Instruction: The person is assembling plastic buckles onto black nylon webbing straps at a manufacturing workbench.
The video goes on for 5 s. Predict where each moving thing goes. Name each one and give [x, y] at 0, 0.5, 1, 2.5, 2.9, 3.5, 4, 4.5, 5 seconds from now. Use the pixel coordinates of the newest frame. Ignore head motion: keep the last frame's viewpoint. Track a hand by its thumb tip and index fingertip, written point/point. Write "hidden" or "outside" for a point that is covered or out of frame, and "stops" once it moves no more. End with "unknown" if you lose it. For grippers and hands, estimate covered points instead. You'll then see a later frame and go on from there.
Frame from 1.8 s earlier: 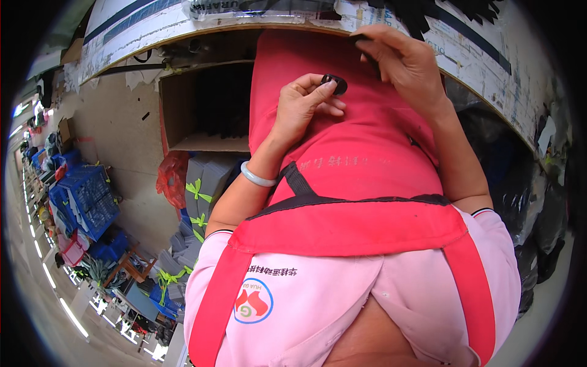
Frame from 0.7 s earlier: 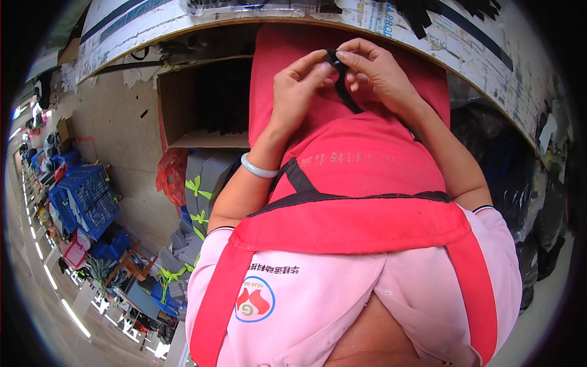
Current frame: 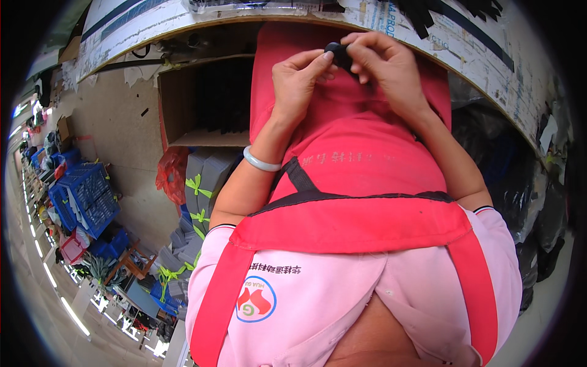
black webbing strap: [343, 58] [346, 64] [342, 67] [344, 65] [346, 66] [346, 70] [286, 77] hidden hidden
black plastic buckle: [331, 50] [323, 53] [333, 57] [343, 90] [345, 91] [348, 93] [282, 95] hidden hidden
left hand: [328, 56]/[331, 54] [321, 57]/[324, 56] [333, 63]/[333, 55] [333, 90]/[344, 85] [336, 92]/[344, 83] [338, 95]/[346, 89] [279, 99]/[280, 91] [266, 10]/outside outside
right hand: [352, 48]/[348, 46] [356, 54]/[357, 57] [348, 61]/[348, 54] [352, 52]/[350, 55] [356, 46]/[354, 50] [352, 56]/[352, 50] [316, 57]/[314, 48] [323, 88]/[319, 86] [336, 75]/[332, 76]

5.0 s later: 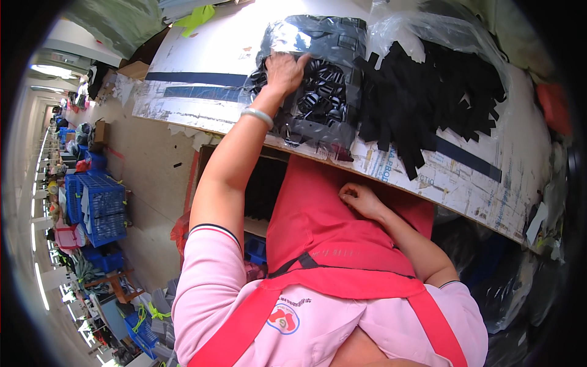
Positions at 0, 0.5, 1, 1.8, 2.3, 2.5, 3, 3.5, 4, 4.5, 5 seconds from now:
handful of black plastic buckles: hidden [302, 64] [272, 78] [336, 189] [345, 197] [341, 198] [341, 201] [339, 187] [337, 189] [338, 206] [342, 205]
black webbing strap: hidden hidden hidden [409, 160] [409, 160] [404, 146] [402, 185] [375, 214] [375, 211] [355, 185] [361, 189]
left hand: [308, 56]/[290, 46] [315, 69]/[306, 57] [266, 59]/[280, 60] [335, 164]/[352, 172] [355, 186]/[359, 182] [352, 181]/[355, 185] [352, 181]/[356, 187] [354, 183]/[355, 176] [352, 186]/[353, 178] [348, 187]/[356, 187] [352, 184]/[357, 184]
right hand: [342, 197]/[340, 197] [343, 191]/[341, 192] [343, 192]/[341, 191] [359, 174]/[357, 180] [367, 183]/[361, 195] [397, 144]/[404, 135] [399, 161]/[399, 157] [369, 191]/[367, 200] [368, 185]/[365, 192] [361, 190]/[359, 184] [363, 197]/[365, 190]

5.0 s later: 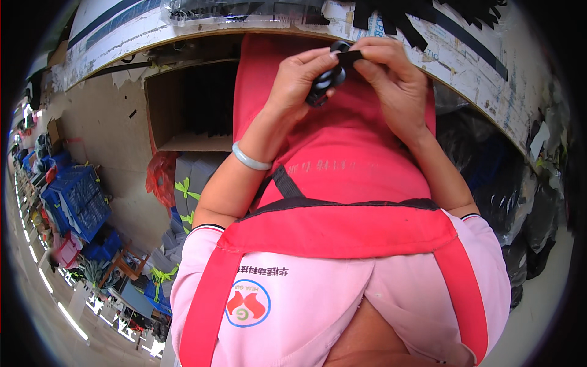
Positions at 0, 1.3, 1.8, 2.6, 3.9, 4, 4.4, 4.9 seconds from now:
handful of black plastic buckles: [325, 84] [312, 103] [305, 102] [308, 112] [309, 101] [310, 96] [306, 80] [302, 76]
black webbing strap: [349, 58] [352, 72] hidden hidden hidden hidden hidden hidden
black webbing strap: hidden hidden hidden hidden [390, 55] [370, 99] [368, 97] [363, 98]
left hand: [334, 55]/[340, 56] [337, 101]/[342, 89] [300, 70]/[316, 74] [307, 67]/[324, 87] [321, 74]/[328, 81] [322, 68]/[330, 72] [327, 73]/[330, 63] [322, 69]/[324, 60]
right hand: [356, 65]/[357, 55] [359, 53]/[361, 50] [316, 67]/[318, 63] [323, 102]/[318, 90] [376, 28]/[376, 23] [351, 62]/[348, 65] [343, 62]/[342, 77] [342, 63]/[336, 75]

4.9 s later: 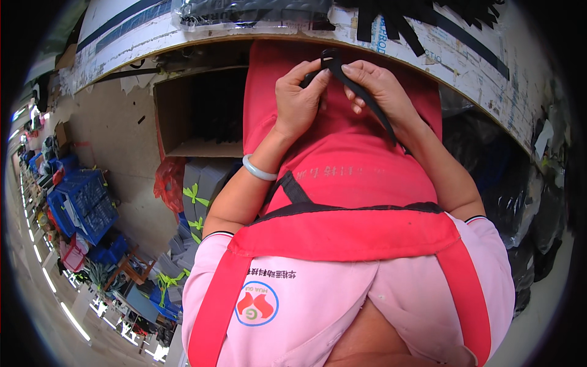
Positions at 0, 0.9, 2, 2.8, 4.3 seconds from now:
handful of black plastic buckles: [310, 81] [311, 85] [313, 91] [308, 86] [311, 107]
black webbing strap: [370, 101] [367, 93] [341, 74] [338, 80] [336, 78]
left hand: [329, 73]/[331, 65] [327, 72]/[327, 59] [329, 67]/[331, 63] [326, 78]/[327, 68] [334, 104]/[337, 98]
right hand: [348, 67]/[343, 79] [353, 54]/[347, 63] [347, 72]/[348, 66] [349, 67]/[342, 70] [342, 66]/[341, 66]

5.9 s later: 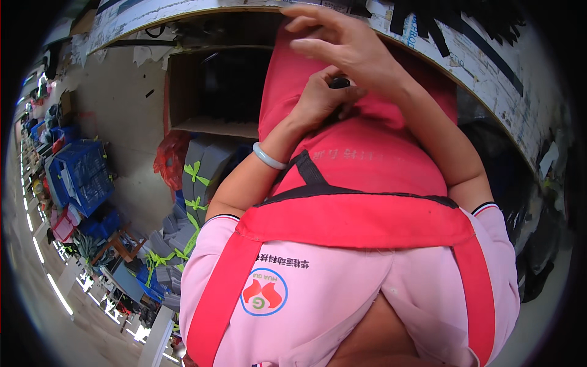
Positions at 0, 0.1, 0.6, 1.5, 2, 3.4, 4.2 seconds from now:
handful of black plastic buckles: [338, 84] [336, 85] [328, 105] [350, 78] [350, 83] [339, 62] [346, 69]
black webbing strap: hidden hidden hidden [422, 27] [410, 20] [399, 99] [396, 90]
black webbing strap: hidden hidden hidden [389, 19] [383, 27] hidden [355, 45]
left hand: [363, 94]/[361, 82] [362, 94]/[358, 71] [348, 73]/[351, 89] [362, 50]/[365, 62] [366, 57]/[366, 70] [360, 62]/[359, 59] [366, 64]/[365, 56]
right hand: [308, 42]/[295, 25] [335, 69]/[325, 59] [364, 80]/[359, 73] [418, 17]/[420, 4] [408, 22]/[407, 10] [381, 65]/[382, 76] [384, 47]/[371, 47]

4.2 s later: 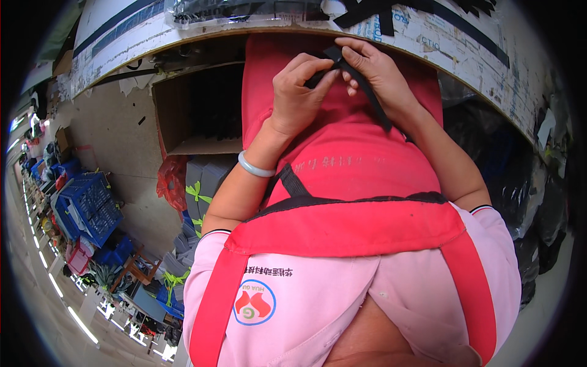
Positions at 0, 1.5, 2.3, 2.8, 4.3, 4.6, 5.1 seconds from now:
handful of black plastic buckles: [314, 80] [300, 90] [196, 130] [286, 88] [288, 80] [300, 83] [296, 90]
black webbing strap: [369, 92] [329, 94] [199, 77] hidden hidden hidden hidden
black webbing strap: [314, 55] [314, 55] [316, 57] [315, 61] [335, 85] [331, 80] [314, 59]
left hand: [334, 71]/[331, 63] [327, 85]/[330, 77] [187, 102]/[190, 91] [304, 90]/[292, 56] [306, 71]/[307, 65] [313, 73]/[313, 64] [309, 64]/[312, 62]
right hand: [348, 50]/[337, 51] [343, 69]/[336, 73] [330, 69]/[329, 54] [317, 72]/[314, 69] [327, 67]/[328, 78] [328, 57]/[325, 68] [325, 67]/[326, 60]

